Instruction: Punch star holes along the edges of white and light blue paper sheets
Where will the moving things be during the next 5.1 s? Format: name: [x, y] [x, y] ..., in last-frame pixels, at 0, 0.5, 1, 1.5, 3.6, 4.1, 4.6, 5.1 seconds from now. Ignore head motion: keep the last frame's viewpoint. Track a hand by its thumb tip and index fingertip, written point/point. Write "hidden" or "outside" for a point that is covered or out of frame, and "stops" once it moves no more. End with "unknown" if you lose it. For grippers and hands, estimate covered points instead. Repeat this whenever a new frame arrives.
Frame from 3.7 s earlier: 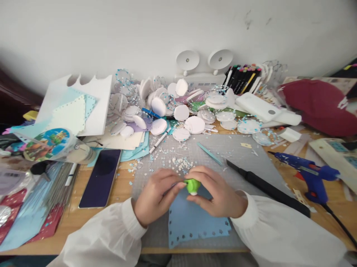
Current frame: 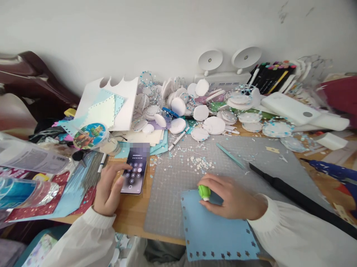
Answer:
left hand: [123, 177]/[129, 171] [115, 173]/[106, 197] [111, 178]/[116, 189] [124, 177]/[135, 171] [127, 166]/[139, 157] [134, 173]/[143, 165] [122, 166]/[131, 164] [135, 158]/[132, 155]

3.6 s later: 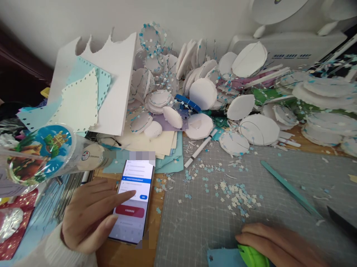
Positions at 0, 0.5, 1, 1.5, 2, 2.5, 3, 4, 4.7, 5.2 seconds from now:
green star hole punch: hidden hidden [253, 258] [253, 258] [255, 262] [254, 259] [256, 262] [262, 261] [313, 250] [301, 252]
light blue paper sheet with star holes: [224, 259] [224, 259] [224, 259] [224, 259] [224, 259] [224, 259] [224, 259] [224, 259] [212, 222] [212, 226]
left hand: [116, 214]/[138, 190] [129, 227]/[146, 201] [105, 223]/[124, 204] [131, 199]/[125, 188] [150, 195]/[125, 186] [142, 184]/[115, 177] [142, 184]/[116, 178] [149, 189]/[112, 170] [264, 239]/[252, 241] [259, 240]/[257, 233]

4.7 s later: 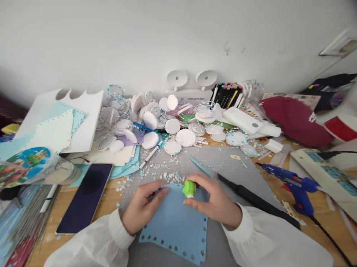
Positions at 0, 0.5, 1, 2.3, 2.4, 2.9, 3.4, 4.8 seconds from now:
green star hole punch: [189, 188] [188, 193] [189, 194] [184, 199] [185, 198] [184, 200] [184, 205] [183, 205]
light blue paper sheet with star holes: [176, 222] [177, 226] [178, 230] [176, 235] [176, 232] [177, 236] [180, 244] [168, 238]
left hand: [169, 189]/[169, 198] [170, 193]/[174, 194] [169, 196]/[176, 196] [169, 199]/[175, 197] [167, 198]/[172, 197] [164, 200]/[170, 199] [190, 218]/[177, 202] [169, 212]/[165, 203]
right hand: [184, 202]/[185, 186] [182, 210]/[181, 188] [182, 205]/[183, 194] [178, 212]/[178, 199] [179, 211]/[179, 197] [178, 211]/[179, 201] [180, 210]/[187, 209] [177, 215]/[178, 206]

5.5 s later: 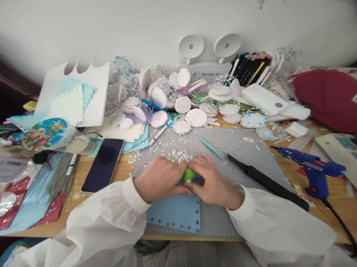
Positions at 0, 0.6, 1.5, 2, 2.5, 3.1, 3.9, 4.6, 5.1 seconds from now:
green star hole punch: [189, 175] [188, 177] [181, 178] [181, 179] [181, 176] stops
light blue paper sheet with star holes: [176, 208] [173, 204] [172, 197] [176, 195] stops
teal tweezers: [211, 148] [211, 148] [211, 148] [207, 144] [217, 141] [199, 159] [196, 158] [206, 146] [214, 149]
left hand: [190, 190]/[180, 172] [174, 175]/[170, 178] [181, 185]/[183, 173] [181, 184]/[183, 173] [182, 183]/[182, 171] [182, 183]/[183, 173] [181, 183]/[183, 173] [182, 184]/[184, 173] [183, 183]/[184, 170]
right hand: [187, 180]/[186, 177] [183, 187]/[182, 172] [182, 189]/[185, 178] [206, 148]/[207, 145] [212, 144]/[212, 142] [197, 165]/[197, 158] [191, 162]/[194, 161] [201, 149]/[205, 146] [210, 149]/[211, 143]

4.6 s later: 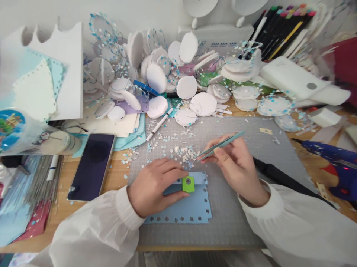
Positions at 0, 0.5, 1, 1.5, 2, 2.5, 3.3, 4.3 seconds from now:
green star hole punch: [189, 184] [190, 182] [203, 190] [204, 190] [202, 186] [202, 181] [199, 182] [204, 170]
light blue paper sheet with star holes: [183, 204] [182, 201] [191, 222] [175, 221] [175, 218] [184, 213] [178, 215] [170, 218]
left hand: [190, 192]/[190, 177] [190, 191]/[191, 174] [208, 203]/[204, 188] [179, 193]/[182, 198] [178, 187]/[182, 198] [191, 194]/[188, 178] [199, 196]/[187, 183] [176, 191]/[174, 186]
right hand: [216, 149]/[219, 145] [222, 146]/[224, 138] [196, 203]/[192, 188] [201, 209]/[197, 187] [196, 206]/[192, 184] [195, 192]/[194, 182] [195, 189]/[194, 183] [197, 180]/[200, 163]

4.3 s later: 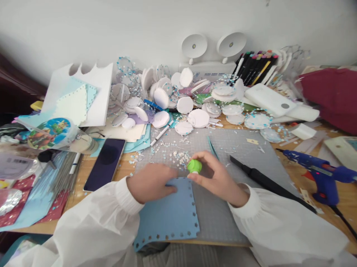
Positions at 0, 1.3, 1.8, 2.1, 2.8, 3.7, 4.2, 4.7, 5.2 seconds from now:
green star hole punch: [195, 167] [188, 168] [178, 167] [179, 169] [180, 170] [177, 166] [197, 157] [214, 149] [214, 149]
light blue paper sheet with star holes: [167, 214] [174, 214] [174, 214] [174, 214] [174, 214] [174, 214] [174, 214] [187, 212] [191, 230]
teal tweezers: [213, 148] [213, 148] [209, 144] [208, 150] [204, 157] [214, 140] [224, 152] stops
left hand: [173, 187]/[172, 184] [194, 176]/[187, 165] [181, 175]/[175, 165] [182, 176]/[177, 167] [182, 177]/[179, 169] [179, 169]/[177, 165] [185, 183]/[185, 166] [171, 191]/[166, 191] [171, 194]/[178, 188]
right hand: [189, 175]/[192, 162] [189, 181]/[189, 169] [209, 148]/[209, 144] [210, 151]/[207, 148] [204, 158]/[202, 155] [215, 142]/[212, 133] [197, 165]/[196, 154] [208, 190]/[204, 177] [194, 194]/[189, 194]

